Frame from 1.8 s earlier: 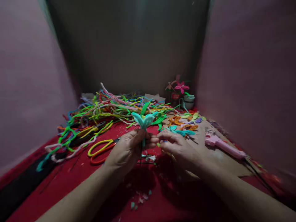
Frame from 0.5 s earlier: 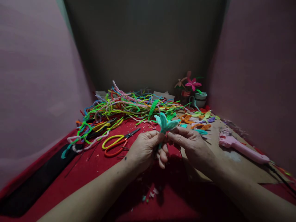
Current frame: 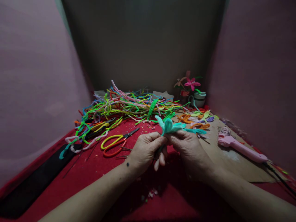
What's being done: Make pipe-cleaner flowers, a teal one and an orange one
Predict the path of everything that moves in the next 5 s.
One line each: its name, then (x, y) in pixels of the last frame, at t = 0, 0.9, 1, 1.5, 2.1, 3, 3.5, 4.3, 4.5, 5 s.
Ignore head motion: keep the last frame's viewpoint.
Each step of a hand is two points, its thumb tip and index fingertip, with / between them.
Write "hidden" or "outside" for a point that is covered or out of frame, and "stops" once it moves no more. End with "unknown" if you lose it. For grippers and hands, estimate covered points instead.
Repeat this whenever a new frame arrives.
left hand: (169, 137)/(167, 151) (166, 137)/(163, 151) (167, 138)/(163, 152) (168, 138)/(168, 143) (166, 140)/(169, 142) (167, 134)/(166, 141) (165, 136)/(168, 142) (168, 138)/(166, 150) (167, 139)/(168, 150) (169, 140)/(166, 153)
right hand: (165, 137)/(164, 139) (167, 140)/(167, 148) (167, 141)/(169, 145) (167, 136)/(165, 141) (168, 134)/(170, 137) (170, 131)/(164, 136) (168, 133)/(170, 142) (169, 134)/(165, 136) (169, 136)/(169, 147) (169, 135)/(162, 138)

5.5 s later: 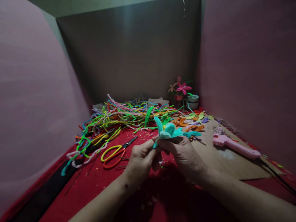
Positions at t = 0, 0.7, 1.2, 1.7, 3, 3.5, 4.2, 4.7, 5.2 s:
teal pipe-cleaner flower: (165, 132) (157, 133) (155, 132) (166, 134) (158, 130) (160, 129) (155, 129) (157, 131) (158, 130)
left hand: (162, 147)/(162, 157) (153, 136)/(150, 134) (153, 133)/(155, 133) (160, 140)/(164, 143) (154, 138)/(151, 145) (157, 145)/(157, 143) (153, 140)/(153, 147) (156, 146)/(155, 151) (158, 143)/(159, 154)
right hand: (160, 141)/(160, 149) (149, 143)/(148, 147) (147, 145)/(159, 153) (154, 146)/(157, 154) (155, 138)/(157, 146) (156, 137)/(158, 145) (156, 138)/(153, 143) (157, 140)/(154, 140) (157, 139)/(154, 146)

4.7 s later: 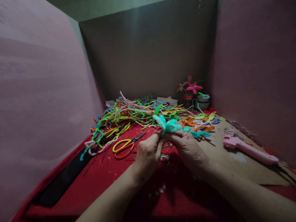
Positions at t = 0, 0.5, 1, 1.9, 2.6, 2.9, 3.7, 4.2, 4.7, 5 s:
teal pipe-cleaner flower: (166, 126) (167, 126) (168, 127) (163, 114) (166, 124) stops
left hand: (165, 141)/(163, 145) (167, 138)/(167, 148) (165, 136)/(165, 149) (161, 123)/(160, 131) (159, 138)/(161, 143) (164, 133)/(161, 142) (160, 139)/(162, 142) (159, 140)/(162, 142) (160, 141)/(164, 136) (164, 135)/(165, 141)
right hand: (166, 135)/(163, 135) (166, 134)/(163, 140) (164, 136)/(163, 150) (162, 122)/(154, 126) (162, 130)/(159, 134) (164, 129)/(160, 136) (163, 132)/(162, 137) (163, 133)/(159, 134) (164, 131)/(162, 138) (164, 129)/(157, 136)

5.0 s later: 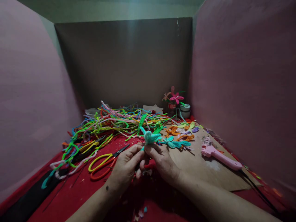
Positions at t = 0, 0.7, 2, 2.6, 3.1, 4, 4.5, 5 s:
left hand: (146, 151)/(147, 157) (144, 154)/(146, 161) (146, 151)/(146, 162) (144, 153)/(146, 163) (145, 160)/(145, 161) (143, 151)/(144, 158) (147, 153)/(145, 162) (143, 153)/(145, 159)
right hand: (146, 145)/(139, 153) (145, 149)/(142, 149) (142, 151)/(141, 157) (145, 152)/(145, 163) (144, 151)/(146, 156) (145, 149)/(146, 156) (146, 150)/(146, 152) unknown

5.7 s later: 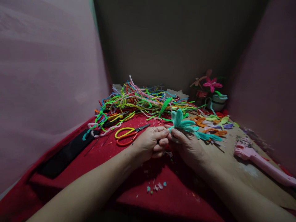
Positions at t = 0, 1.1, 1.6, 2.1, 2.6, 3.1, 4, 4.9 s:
left hand: (171, 130)/(170, 137) (175, 131)/(172, 142) (174, 139)/(171, 143) (171, 133)/(167, 143) (172, 131)/(173, 139) (171, 131)/(172, 139) (174, 131)/(173, 141) (174, 133)/(169, 143)
right hand: (173, 130)/(169, 134) (174, 130)/(170, 133) (174, 130)/(173, 134) (175, 128)/(172, 138) (175, 129)/(173, 140) (174, 129)/(168, 129) (175, 131)/(175, 138) (174, 131)/(173, 134)

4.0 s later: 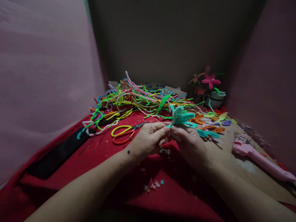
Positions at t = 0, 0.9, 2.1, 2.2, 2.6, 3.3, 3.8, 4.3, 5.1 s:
teal pipe-cleaner flower: (179, 119) (180, 120) (184, 127) (183, 128) (186, 127) (179, 130) (179, 127) (179, 127) (182, 120)
left hand: (172, 128)/(170, 139) (171, 130)/(167, 141) (166, 135)/(171, 136) (166, 135)/(171, 136) (166, 134)/(173, 131) (166, 134)/(167, 139) (165, 135)/(167, 139) (168, 135)/(169, 138) (166, 132)/(169, 128)

